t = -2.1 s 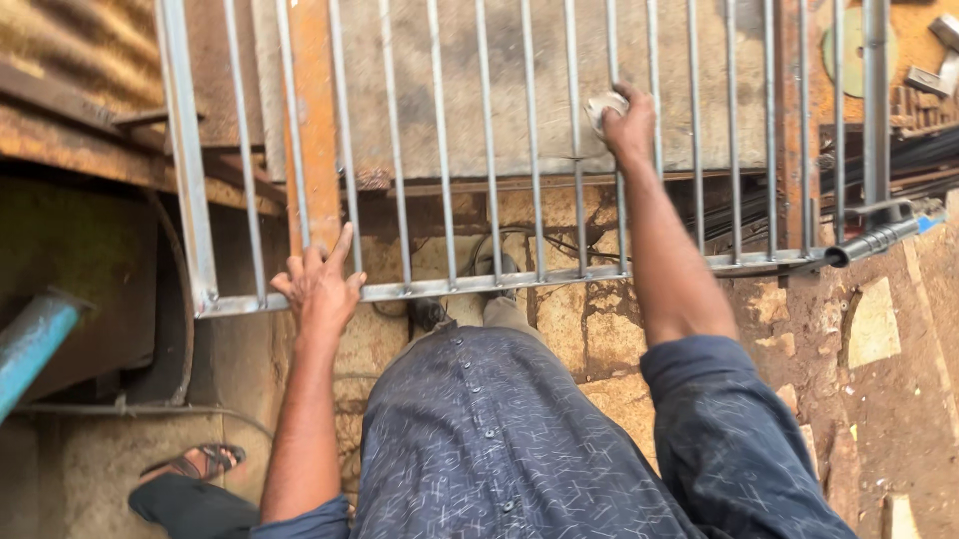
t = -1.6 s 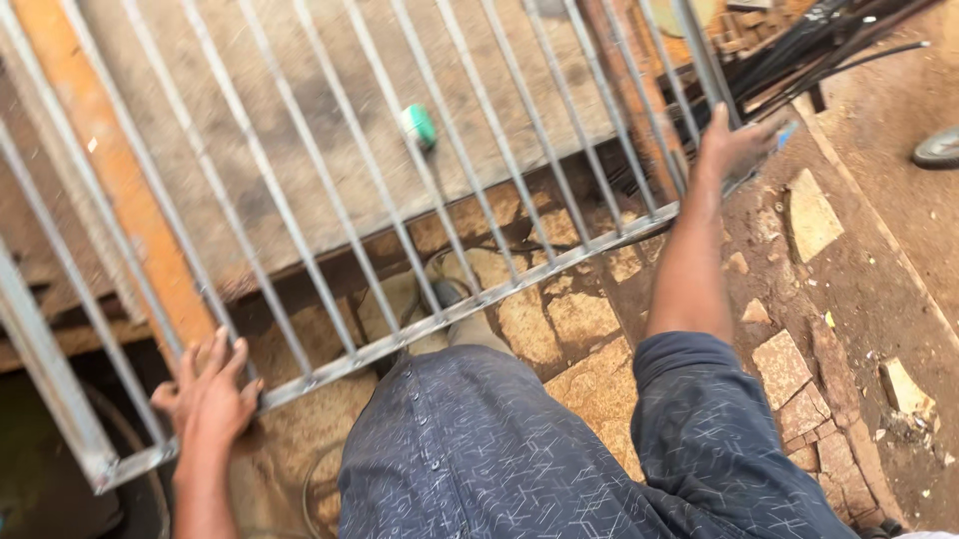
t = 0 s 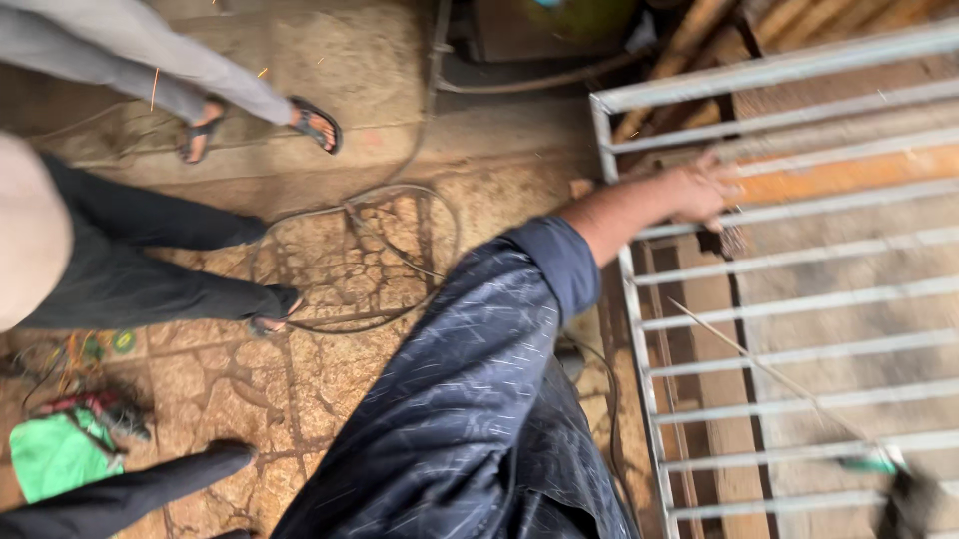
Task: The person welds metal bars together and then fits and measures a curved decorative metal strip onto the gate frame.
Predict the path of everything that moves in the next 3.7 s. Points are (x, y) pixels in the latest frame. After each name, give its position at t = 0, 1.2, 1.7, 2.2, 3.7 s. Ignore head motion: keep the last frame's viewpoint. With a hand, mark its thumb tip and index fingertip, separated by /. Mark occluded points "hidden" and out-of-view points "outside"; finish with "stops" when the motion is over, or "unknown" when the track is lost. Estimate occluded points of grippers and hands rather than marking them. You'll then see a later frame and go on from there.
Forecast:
black and blue welding electrode holder: (908, 506) (899, 394) (887, 397) (882, 411) outside
left hand: (708, 233)/(714, 219) (712, 207)/(731, 209) (704, 195)/(735, 211) (702, 202)/(723, 217) (729, 252)/(734, 241)
right hand: (899, 517)/(937, 496) (786, 482)/(857, 409) (778, 477)/(845, 407) (775, 478)/(838, 415) outside

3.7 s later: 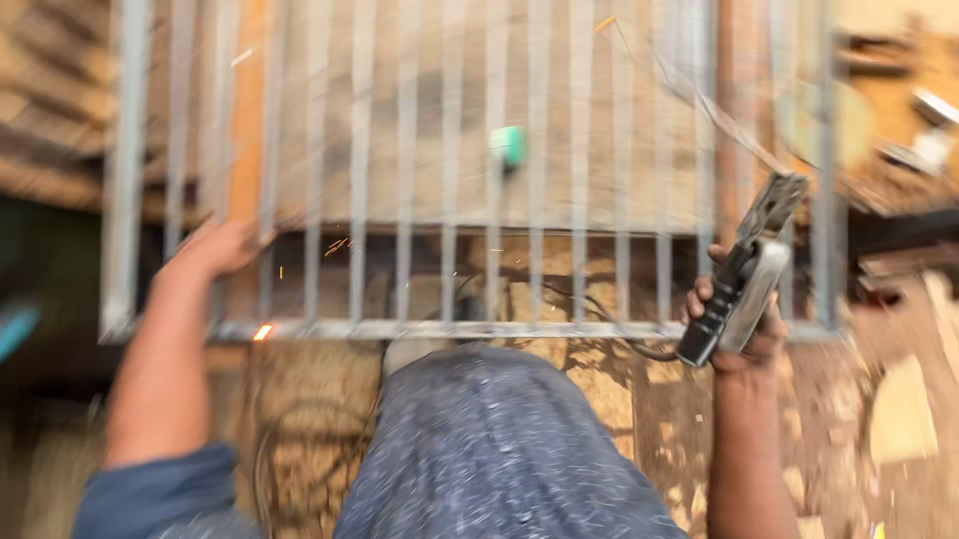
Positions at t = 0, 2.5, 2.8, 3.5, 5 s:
black and blue welding electrode holder: (743, 266) (848, 122) stops
S-curved metal strip: hidden (946, 221) (904, 209) (906, 221) (839, 309)
S-curved metal strip: hidden (948, 227) (907, 216) (909, 227) (840, 315)
right hand: (771, 304)/(716, 266) outside (903, 200)/(941, 189) (929, 223)/(916, 241) outside

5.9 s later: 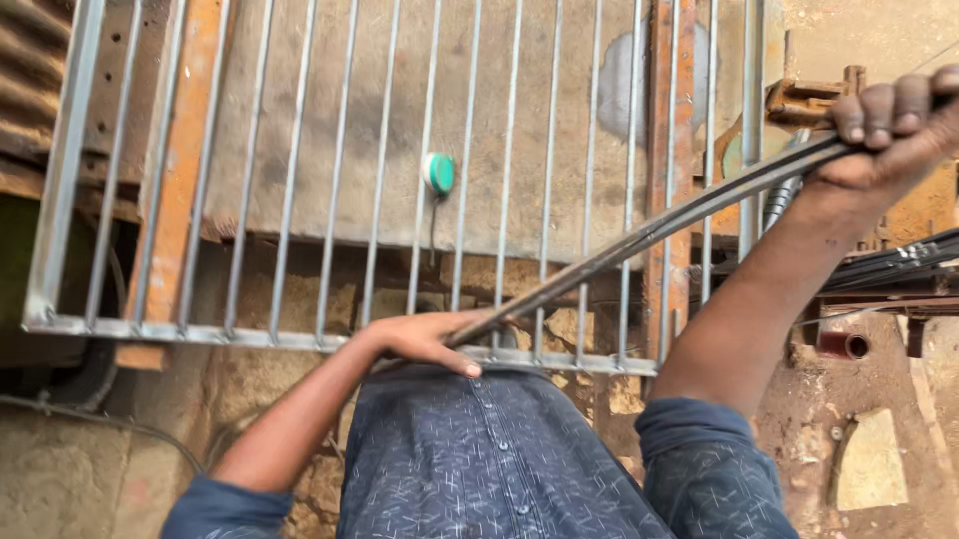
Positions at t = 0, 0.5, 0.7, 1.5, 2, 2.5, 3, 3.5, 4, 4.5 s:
S-curved metal strip: (599, 258) (506, 212) (451, 144) (431, 82) (436, 85) (445, 86) (432, 92) (431, 86) (435, 91) (440, 85)
S-curved metal strip: (599, 266) (508, 221) (450, 151) (432, 92) (436, 96) (446, 97) (437, 108) (430, 104) (434, 106) (441, 99)
left hand: (483, 372)/(502, 315) (439, 258)/(430, 256) (394, 169)/(390, 159) (376, 108)/(370, 95) (384, 109)/(385, 96) (392, 111)/(399, 100) (375, 112)/(391, 108) (388, 122)/(384, 107) (380, 124)/(379, 116) (377, 120)/(376, 107)
right hand: outside/(926, 95) (756, 111)/(733, 112) (674, 89)/(663, 93) (617, 157)/(622, 143) (606, 186)/(610, 174) (636, 215)/(634, 205) (661, 231)/(656, 221) (656, 235)/(658, 222) (663, 240)/(664, 228) (667, 240)/(666, 227)

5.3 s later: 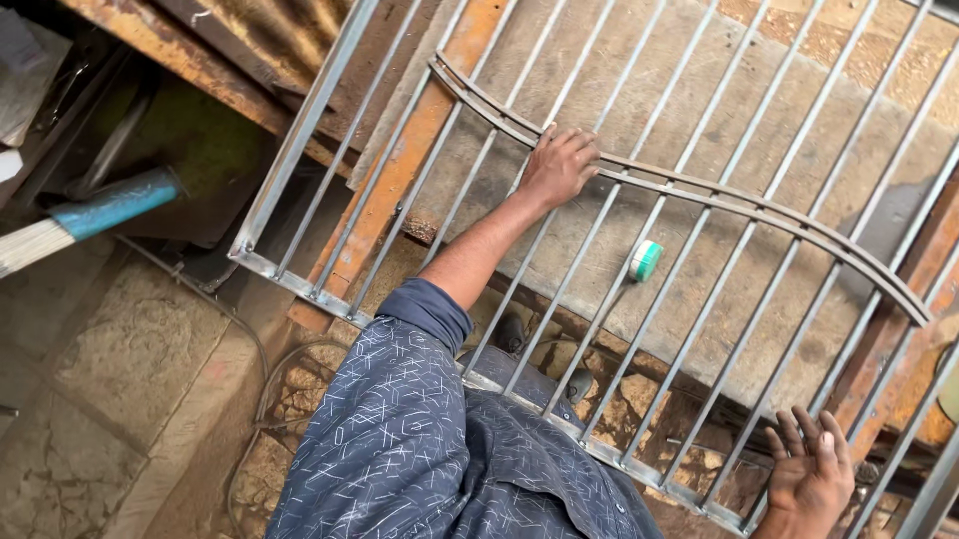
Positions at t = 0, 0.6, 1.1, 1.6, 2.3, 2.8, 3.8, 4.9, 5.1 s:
S-curved metal strip: (667, 174) (673, 172) (670, 181) (643, 184) (688, 172) (681, 173) (701, 165) stops
S-curved metal strip: (662, 189) (666, 187) (663, 198) (632, 200) (656, 189) (643, 196) (680, 202) (664, 193) (662, 199)
left hand: (593, 168)/(592, 152) (435, 61)/(410, 44) (429, 67)/(417, 63) (414, 71)/(411, 61) (408, 62)/(401, 42) (397, 59)/(390, 45) (420, 75)/(423, 62) (431, 60)/(426, 49) (436, 67)/(432, 52)
right hand: (830, 438)/(825, 417) (845, 451)/(839, 433) (853, 448)/(849, 431) (901, 368)/(947, 354) (909, 317)/outside (889, 322)/outside (940, 345)/outside (934, 363)/outside (931, 366)/outside

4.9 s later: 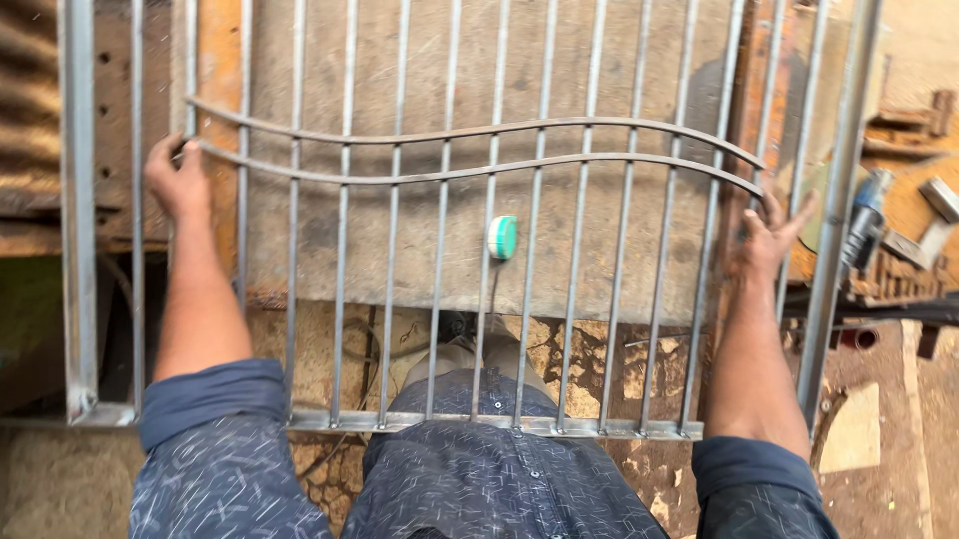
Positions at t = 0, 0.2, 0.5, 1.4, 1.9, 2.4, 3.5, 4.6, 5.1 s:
S-curved metal strip: (479, 132) (479, 132) (479, 132) (479, 132) (479, 132) (479, 132) (479, 132) (480, 145) (476, 161)
S-curved metal strip: (477, 171) (474, 177) (469, 177) (465, 180) (468, 190) (468, 179) (495, 179) (476, 193) (476, 193)
left hand: (192, 142)/(181, 133) (200, 146)/(189, 134) (208, 159)/(191, 147) (229, 178)/(196, 160) (218, 168)/(195, 165) (196, 162)/(174, 151) (207, 148)/(155, 146) (225, 119)/(187, 115) (198, 139)/(177, 130)
right hand: (750, 209)/(826, 187) (750, 212)/(823, 185) (750, 212)/(814, 188) (743, 208)/(809, 181) (750, 214)/(801, 185) (757, 215)/(817, 193) (738, 217)/(805, 189) (728, 153)/(717, 130) (746, 187)/(732, 178)

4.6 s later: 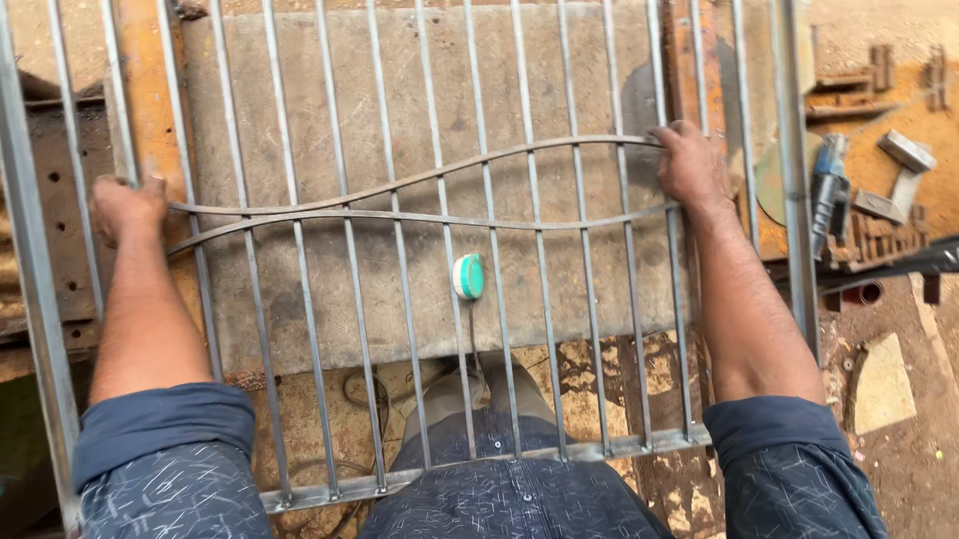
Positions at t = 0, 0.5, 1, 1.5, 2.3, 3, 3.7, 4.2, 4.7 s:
S-curved metal strip: (420, 177) (411, 196) (428, 221) (434, 223) (483, 220) (472, 220) (422, 245) (412, 239) (421, 238)
S-curved metal strip: (435, 219) (435, 219) (435, 219) (439, 217) (473, 219) (449, 214) stops
left hand: (163, 181)/(124, 183) (132, 207)/(109, 202) (162, 258)/(147, 253) (181, 260)/(170, 251) (248, 245)/(243, 212) (504, 213)/(498, 207) (429, 81)/(435, 102) (239, 183)/(251, 188) (313, 204)/(321, 212)
right hand: (669, 151)/(655, 130) (692, 182)/(677, 175) (686, 229)/(675, 220) (692, 225)/(684, 213) (722, 197)/(711, 187) (788, 207)/(823, 187) (420, 272)/(419, 254) (536, 239)/(532, 222) (533, 242)/(526, 229)

